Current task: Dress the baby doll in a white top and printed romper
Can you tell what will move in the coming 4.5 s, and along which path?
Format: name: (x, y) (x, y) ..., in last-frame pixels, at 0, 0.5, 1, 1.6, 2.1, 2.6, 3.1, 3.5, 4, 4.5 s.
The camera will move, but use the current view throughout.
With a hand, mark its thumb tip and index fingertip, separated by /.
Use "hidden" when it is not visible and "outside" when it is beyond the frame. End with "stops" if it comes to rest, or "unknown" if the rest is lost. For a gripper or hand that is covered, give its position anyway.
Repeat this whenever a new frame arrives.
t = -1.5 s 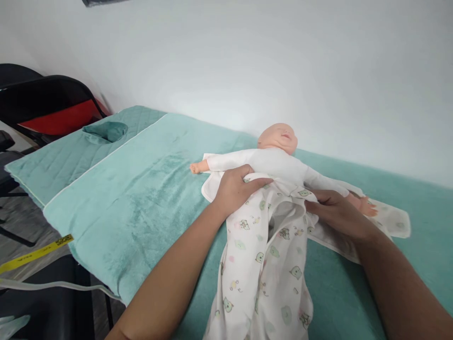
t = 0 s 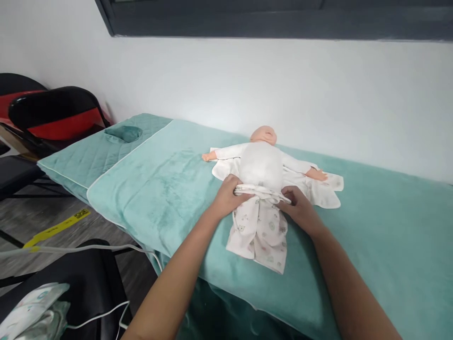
pastel animal-print baby pants: (259, 225) (259, 228) (256, 233) (261, 236) (266, 252) (272, 251) (267, 231) (261, 224) hidden hidden
left hand: (252, 195)/(243, 192) (245, 204)/(237, 208) (249, 229)/(239, 217) (250, 265)/(245, 216) (242, 262)/(254, 239) (256, 240)/(259, 221) (225, 247)/(255, 235) (254, 211)/(237, 209) (300, 187)/(270, 178) (241, 155)/(211, 158)
right hand: (277, 204)/(281, 196) (280, 212)/(287, 216) (272, 232)/(283, 229) (273, 263)/(279, 226) (277, 270)/(285, 255) (295, 253)/(285, 239) (322, 248)/(313, 236) (297, 220)/(322, 205) (353, 113)/(359, 126) unknown

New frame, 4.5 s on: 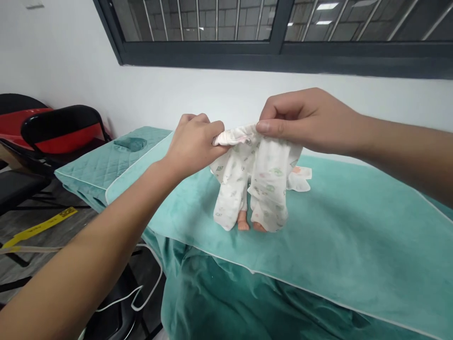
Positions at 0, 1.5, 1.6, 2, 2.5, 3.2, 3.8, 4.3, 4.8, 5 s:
baby doll: (243, 219) (243, 219) (243, 219) (243, 219) (243, 219) (243, 219) (243, 219) (243, 144) (212, 129) (203, 135)
pastel animal-print baby pants: (253, 170) (251, 170) (252, 170) (250, 168) (237, 170) (214, 187) (222, 199) stops
left hand: (233, 143)/(217, 146) (231, 137)/(218, 138) (230, 133)/(218, 135) (224, 117)/(215, 112) (240, 140)/(235, 130) (211, 172)/(210, 171) (235, 163)/(235, 161) (248, 161)/(250, 164) (213, 140)/(218, 148) (197, 140)/(201, 148)
right hand: (253, 128)/(265, 139) (266, 146)/(282, 145) unknown

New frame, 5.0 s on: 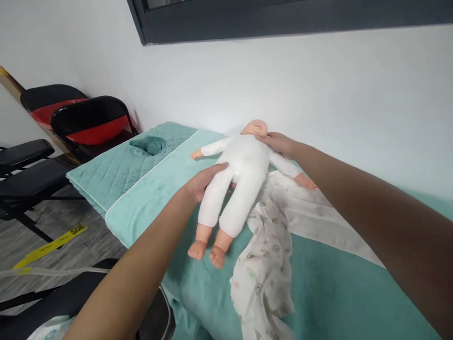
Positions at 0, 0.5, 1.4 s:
baby doll: (246, 158) (233, 161) (233, 161)
pastel animal-print baby pants: (265, 264) (265, 264) outside
white baby top: (311, 212) (311, 212) outside
left hand: (233, 162)/(236, 175) (213, 172)/(208, 168) (373, 311)/(390, 267)
right hand: (256, 138)/(258, 141) (276, 156)/(277, 166) outside/(433, 330)

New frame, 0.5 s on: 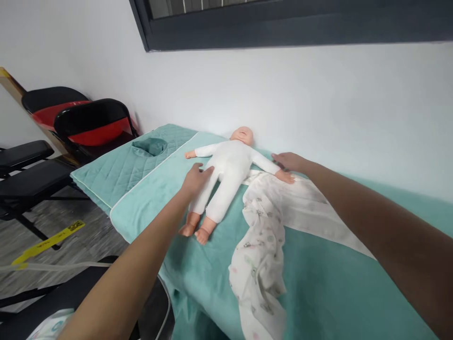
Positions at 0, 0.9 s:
pastel animal-print baby pants: (260, 255) outside
white baby top: (304, 208) outside
left hand: (212, 170)/(208, 167) (350, 283)/(363, 245)
right hand: (270, 156)/(272, 165) (414, 302)/(394, 293)

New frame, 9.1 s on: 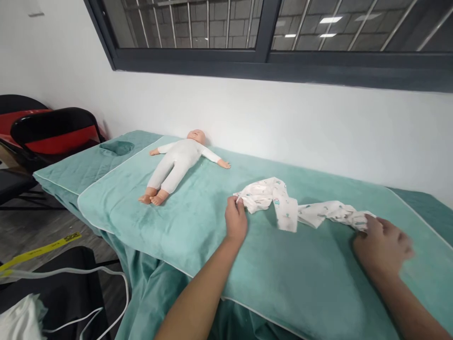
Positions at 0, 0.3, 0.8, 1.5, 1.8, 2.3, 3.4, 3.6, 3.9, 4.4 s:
white baby top with teal print: (268, 196) (263, 196) (270, 202) (214, 204) (214, 205) (252, 205) (247, 202) (239, 203) (239, 203) (241, 198)
white baby pants with teal print: (336, 213) (352, 221) stops
left hand: (240, 201)/(242, 200) (234, 204)/(236, 205) (209, 212)/(211, 209) (222, 218)/(225, 213) (222, 218)/(223, 214) (213, 177)/(226, 171) (218, 163)/(213, 155) (228, 176)/(229, 166) (238, 182)/(234, 172) (239, 179)/(240, 168)
right hand: (362, 228)/(363, 213) (275, 221)/(283, 203) (326, 168)/(316, 170) (234, 216)/(233, 199) (238, 222)/(232, 213) (280, 179)/(264, 170) (286, 182)/(279, 175) (256, 183)/(253, 181) (246, 185)/(252, 178) (249, 183)/(258, 174)

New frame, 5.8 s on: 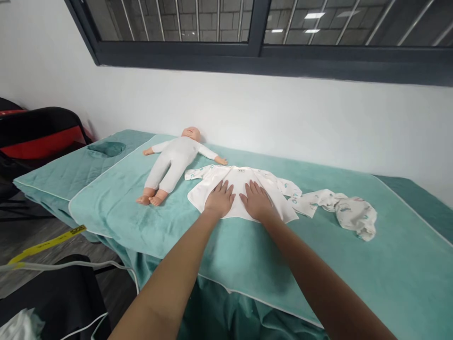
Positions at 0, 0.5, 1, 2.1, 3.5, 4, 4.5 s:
baby doll: (179, 153) (179, 153) (179, 153) (179, 153) (186, 148) (247, 169) (259, 184)
left hand: (234, 196)/(233, 186) (235, 196)/(232, 186) (230, 197)/(232, 191) (230, 197)/(231, 193) (175, 151)/(178, 152) unknown
right hand: (242, 195)/(246, 185) (240, 203)/(244, 191) (240, 207)/(244, 195) (242, 208)/(243, 196) (194, 132)/(191, 140) (248, 145)/(245, 155) (263, 161)/(268, 157)

